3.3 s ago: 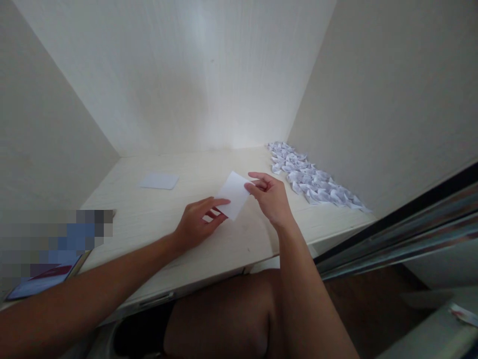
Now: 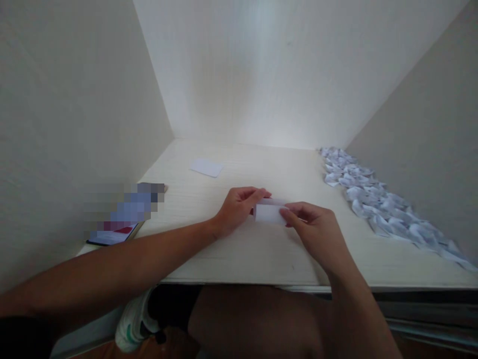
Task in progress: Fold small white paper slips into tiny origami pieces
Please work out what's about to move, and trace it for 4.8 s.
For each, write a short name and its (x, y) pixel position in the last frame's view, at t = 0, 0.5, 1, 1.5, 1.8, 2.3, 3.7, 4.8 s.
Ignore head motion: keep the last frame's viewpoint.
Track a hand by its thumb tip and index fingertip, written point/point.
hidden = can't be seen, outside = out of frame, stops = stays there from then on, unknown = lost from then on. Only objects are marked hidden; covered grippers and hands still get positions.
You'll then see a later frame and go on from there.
white paper slip: (270, 212) (277, 211) (277, 209) (278, 213) (284, 211) (282, 213) (275, 199) (280, 213)
left hand: (272, 191)/(272, 197) (279, 209)/(276, 199) (281, 205)/(275, 199) (280, 205)/(276, 199) (280, 203)/(274, 197) (276, 203)/(273, 198) (279, 201)/(271, 180) (279, 208)/(277, 200)
right hand: (280, 209)/(279, 212) (283, 206)/(286, 211) (282, 206)/(288, 196) (287, 205)/(286, 197) (294, 204)/(293, 195) (294, 207)/(292, 203) (288, 203)/(286, 197) (288, 210)/(286, 203)

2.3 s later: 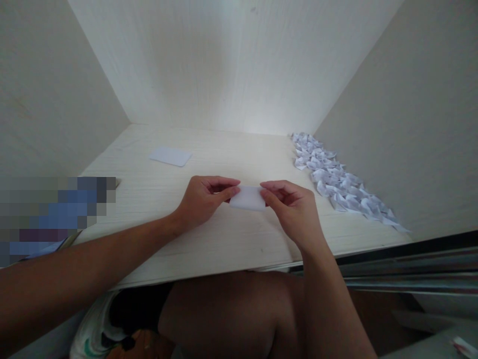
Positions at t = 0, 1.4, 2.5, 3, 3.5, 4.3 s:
white paper slip: (248, 197) (240, 184) (246, 198) (244, 197) (244, 196) (247, 189)
left hand: (242, 188)/(240, 183) (243, 185)/(237, 164) (244, 192)/(243, 185) (245, 191)/(241, 186) (249, 190)/(240, 186) (243, 185)/(236, 183)
right hand: (259, 191)/(258, 186) (253, 187)/(252, 180) (254, 194)/(253, 187) (250, 195)/(250, 188) (252, 194)/(252, 187) (254, 184)/(258, 175)

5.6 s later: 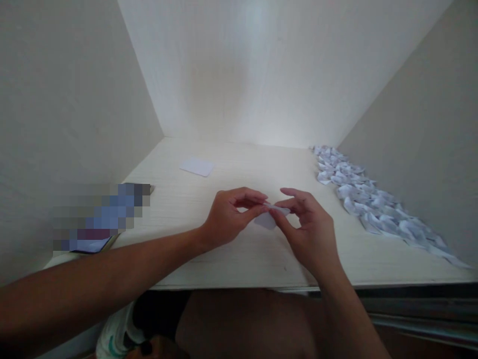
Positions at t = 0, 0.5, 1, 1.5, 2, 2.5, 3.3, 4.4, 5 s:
white paper slip: (269, 215) (273, 216) (275, 215) (274, 216) (276, 222) (276, 224) (270, 192) stops
left hand: (271, 207)/(268, 201) (274, 209)/(267, 198) (276, 212)/(267, 199) (277, 211)/(267, 200) (275, 214)/(271, 204) (280, 216)/(271, 204) (266, 195)/(258, 193) (264, 201)/(261, 197) (264, 202)/(262, 199)

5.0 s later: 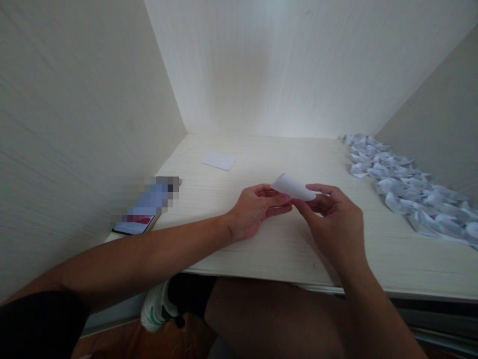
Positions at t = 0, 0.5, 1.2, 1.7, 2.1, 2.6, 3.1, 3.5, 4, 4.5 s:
white paper slip: (293, 187) (294, 187) (299, 193) (299, 191) (299, 193) (292, 202) (291, 207) (292, 208) (294, 211) (294, 213)
left hand: (290, 196)/(287, 192) (293, 195)/(285, 195) (294, 188)/(284, 185) (295, 187)/(284, 185) (297, 191)/(285, 186) (302, 205)/(292, 194) (300, 203)/(292, 195) (300, 205)/(293, 198) (302, 208)/(296, 201) (303, 208)/(297, 203)
right hand: (291, 198)/(305, 187) (289, 197)/(303, 188) (295, 207)/(300, 194) (294, 203)/(300, 190) (288, 200)/(297, 188) (281, 211)/(285, 193) (282, 216)/(284, 197) (283, 216)/(284, 197) (286, 217)/(287, 198) (287, 220)/(289, 204)

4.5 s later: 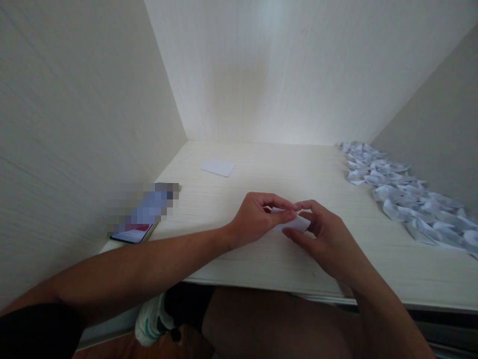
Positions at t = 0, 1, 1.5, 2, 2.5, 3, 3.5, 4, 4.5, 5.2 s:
white paper slip: (293, 220) (292, 219) (290, 218) (295, 224) (299, 223) (291, 223) (288, 211) (306, 210) (303, 217) (307, 202)
left hand: (302, 216)/(297, 210) (305, 217)/(300, 211) (303, 213)/(297, 207) (299, 211)/(291, 202) (300, 208)/(293, 196) (295, 210)/(292, 213) (287, 196)/(282, 202) (297, 209)/(290, 204) (292, 216)/(304, 217) (297, 214)/(303, 207)
right hand: (286, 228)/(289, 211) (284, 216)/(289, 217) (289, 212)/(294, 211) (297, 213)/(302, 209) (304, 213)/(310, 205) (292, 214)/(297, 205) (328, 203)/(336, 191) (304, 197)/(307, 202) (300, 204)/(299, 200) (308, 217)/(311, 211)

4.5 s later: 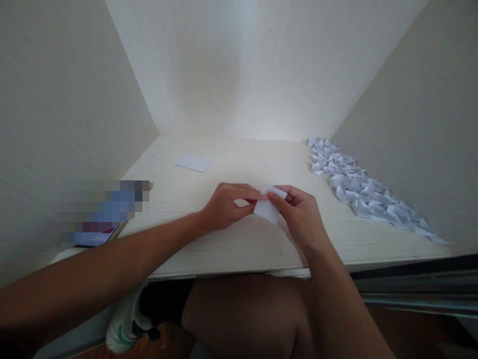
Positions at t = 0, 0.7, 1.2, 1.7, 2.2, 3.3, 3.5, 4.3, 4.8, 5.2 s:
white paper slip: (270, 203) (271, 189) (272, 188) (271, 187) (269, 189) (270, 190) (269, 190) (269, 195) (268, 199) (263, 200)
left hand: (260, 203)/(270, 203) (263, 201)/(268, 194) (264, 201)/(265, 197) (262, 195)/(261, 194) (264, 192)/(264, 175) (266, 188)/(261, 181) (266, 189)/(262, 181) (268, 194)/(266, 186) (270, 197)/(266, 192) (265, 198)/(266, 195)
right hand: (266, 191)/(267, 189) (272, 202)/(274, 197) (272, 197)/(274, 199) (271, 195)/(273, 200) (268, 193)/(271, 200) (267, 190)/(275, 179) (267, 191)/(274, 179) (268, 194)/(276, 189) (266, 196)/(271, 192) (265, 195)/(267, 195)

